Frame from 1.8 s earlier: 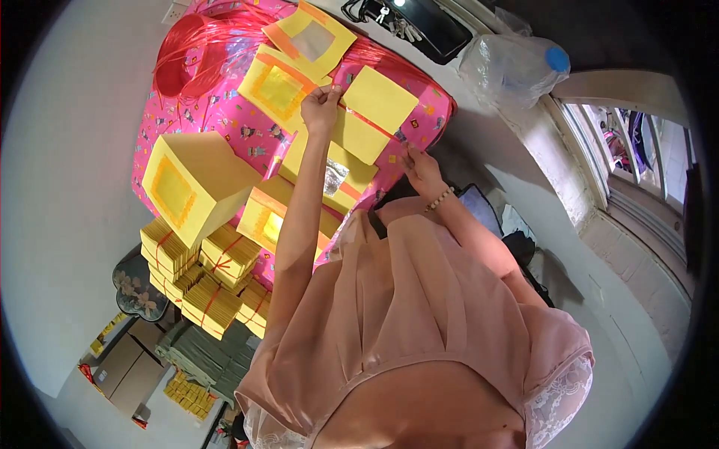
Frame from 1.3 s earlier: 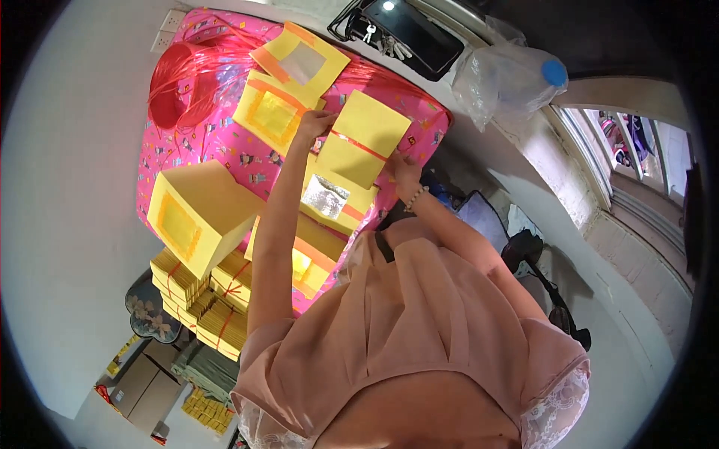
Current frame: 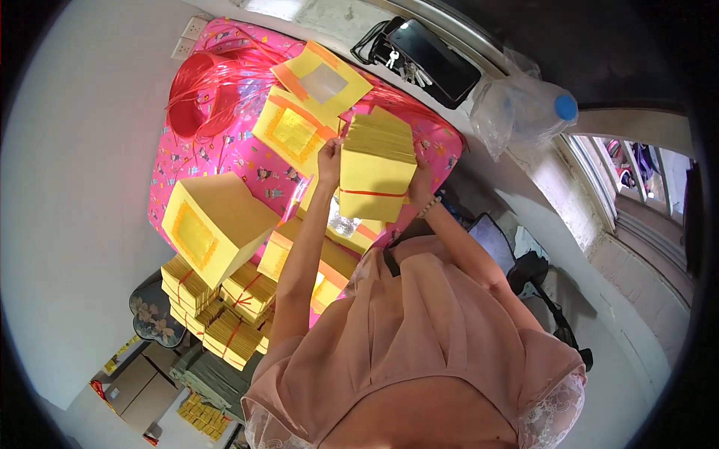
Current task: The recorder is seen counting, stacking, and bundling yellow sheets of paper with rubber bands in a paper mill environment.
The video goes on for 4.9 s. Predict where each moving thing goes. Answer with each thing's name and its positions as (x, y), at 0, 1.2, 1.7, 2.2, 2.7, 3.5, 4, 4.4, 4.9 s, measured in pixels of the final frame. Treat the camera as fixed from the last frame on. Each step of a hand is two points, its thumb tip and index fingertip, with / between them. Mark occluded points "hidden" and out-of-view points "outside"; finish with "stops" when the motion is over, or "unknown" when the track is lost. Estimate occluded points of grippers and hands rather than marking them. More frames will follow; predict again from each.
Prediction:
red plastic tying string: (373, 193) (386, 120) (372, 140) (365, 181) (374, 175) (373, 164) stops
left hand: (341, 138)/(347, 141) (337, 174)/(343, 171) (344, 182)/(348, 178) (355, 192)/(356, 185) (368, 165)/(369, 152) (376, 160)/(375, 156) (372, 171)/(371, 164) (370, 171)/(370, 165) (363, 172)/(365, 167)
right hand: (408, 152)/(401, 152) (387, 130)/(385, 133) (383, 153)/(378, 150) (392, 159)/(381, 150) (384, 170)/(375, 162) (384, 144)/(389, 135) (387, 133)/(396, 135) (390, 129)/(400, 132) (442, 181)/(441, 191)

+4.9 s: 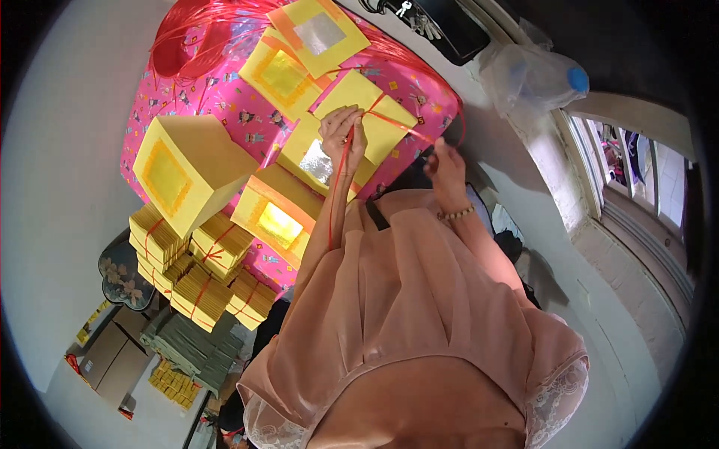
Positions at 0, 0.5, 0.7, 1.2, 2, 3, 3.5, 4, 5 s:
bundle of folded yellow paper: (366, 117) (369, 119) (365, 119) (367, 124) (382, 109) (385, 116) (379, 104) (369, 106) (377, 112)
red plastic tying string: (368, 112) (365, 115) (363, 117) (364, 124) (381, 108) (384, 115) (388, 104) (360, 82) (393, 115)
left hand: (358, 118)/(361, 113) (347, 102)/(347, 105) (326, 78)/(323, 83) (335, 85)/(337, 93) (331, 100)/(338, 98) (330, 102)/(339, 94) (318, 93)/(328, 87) (355, 92)/(356, 83) (390, 115)/(396, 109)
right hand: (439, 139)/(436, 148) (401, 135)/(399, 143) (401, 136)/(400, 142) (405, 136)/(402, 141) (437, 90)/(431, 91) (434, 113)/(429, 108) (425, 98)/(419, 93) (416, 106)/(412, 106) (407, 127)/(402, 120)

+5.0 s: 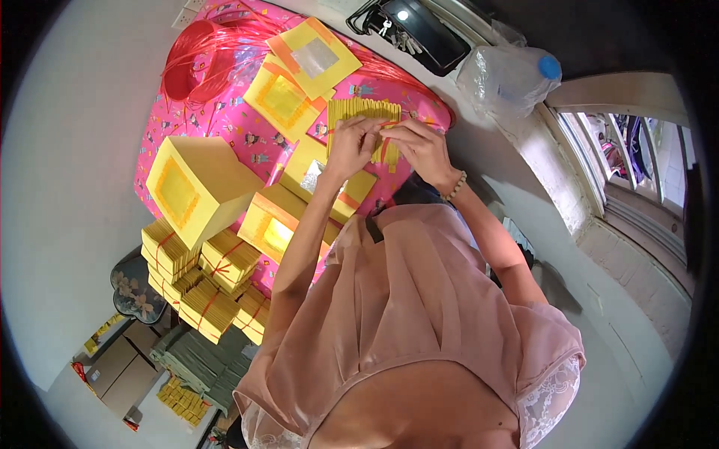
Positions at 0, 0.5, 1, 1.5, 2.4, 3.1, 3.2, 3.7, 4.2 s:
red plastic tying string: (380, 129) (388, 125) (395, 139) (391, 138) (390, 131) (395, 124) (394, 123) (398, 123) (403, 115)
left hand: (377, 130)/(383, 124) (395, 134)/(392, 133) (389, 142)/(396, 132) (387, 134)/(393, 126) (378, 133)/(383, 129) (383, 126)/(390, 126) (381, 125)/(388, 124) (391, 124)/(393, 123) (404, 122)/(401, 115)
right hand: (392, 139)/(388, 133) (404, 124)/(408, 118) (412, 125)/(407, 118) (401, 128)/(400, 124) (415, 131)/(422, 135) (413, 121)/(419, 125) (413, 120)/(420, 124) (414, 120)/(419, 124) (410, 121)/(418, 117)

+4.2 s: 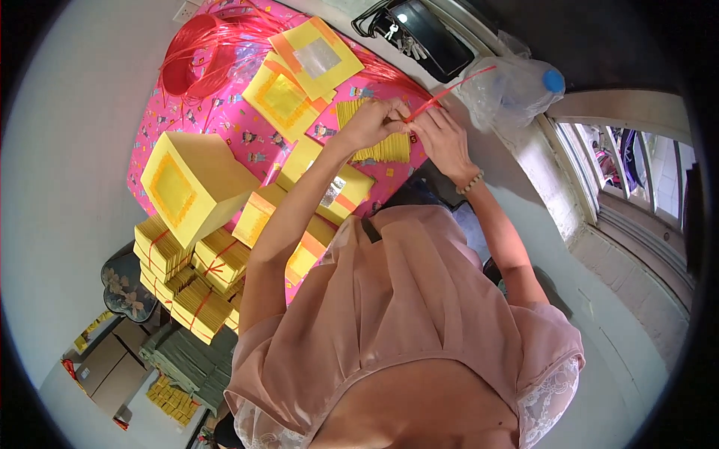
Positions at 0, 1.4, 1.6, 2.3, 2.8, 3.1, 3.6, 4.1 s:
red plastic tying string: (407, 119) (404, 129) (403, 127) (399, 127) (396, 130) (402, 128) (399, 131) (395, 132)
left hand: (406, 126)/(404, 119) (397, 126)/(404, 116) (396, 126)/(402, 119) (388, 138)/(388, 131) (391, 143)/(376, 105) (399, 146)/(392, 111) (382, 110)/(367, 84) (385, 108)/(378, 97)
right hand: (413, 125)/(421, 122) (407, 123)/(402, 119) (412, 122)/(411, 118) (421, 124)/(424, 121) (388, 101)/(391, 91) (392, 100)/(389, 98) (388, 105)/(392, 95) (388, 105)/(392, 97)

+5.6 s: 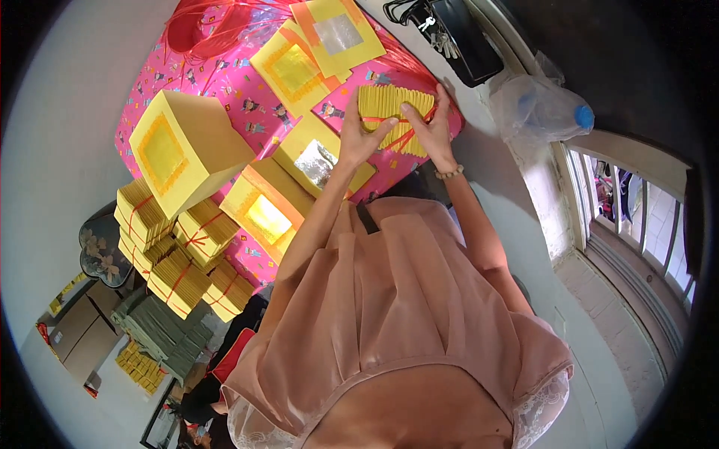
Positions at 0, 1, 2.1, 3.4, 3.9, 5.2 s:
red plastic tying string: (401, 121) (376, 119) (405, 121) (391, 104) (382, 122) (391, 118)
left hand: (394, 119)/(355, 86) (377, 129)/(358, 102) (377, 123)/(359, 98) (379, 118)/(358, 103) (377, 136)/(342, 117) (391, 106)/(348, 89)
right hand: (408, 107)/(440, 87) (382, 113)/(405, 79) (416, 119)/(430, 106) (408, 112)/(417, 97) (420, 116)/(420, 101) (402, 107)/(408, 83)

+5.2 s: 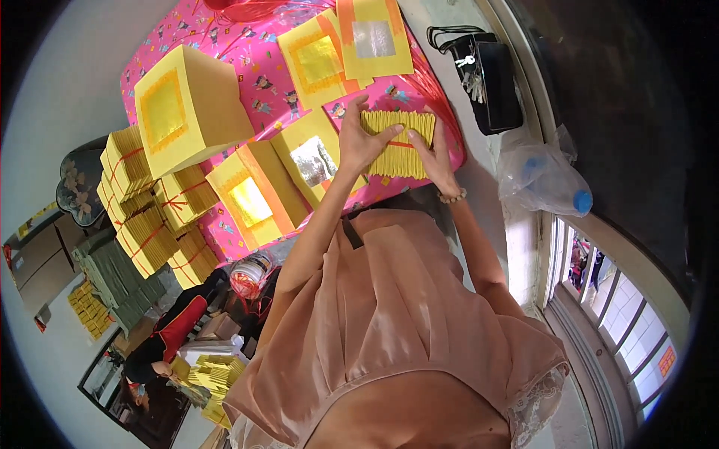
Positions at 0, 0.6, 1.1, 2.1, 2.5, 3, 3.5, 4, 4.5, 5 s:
bundle of folded yellow paper: (398, 144) (402, 141) (316, 170) (162, 221) (154, 212) stops
red plastic tying string: (399, 144) (399, 142) (318, 200) (149, 229) (138, 218) stops
left hand: (401, 129)/(365, 98) (363, 121)/(359, 117) (290, 175)/(316, 146) (181, 242)/(186, 218) (183, 227)/(188, 217) (190, 235)/(192, 224) (327, 233)/(323, 221) (339, 202)/(335, 185) (335, 199)/(335, 190) (335, 197)/(333, 192)
right hand: (411, 132)/(425, 109) (433, 140)/(422, 133) (360, 158)/(359, 117) (157, 208)/(160, 173) (150, 201)/(163, 163) (185, 199)/(185, 184) (359, 184)/(349, 173) (368, 188)/(354, 176) (358, 183)/(360, 179) (359, 182)/(360, 179)

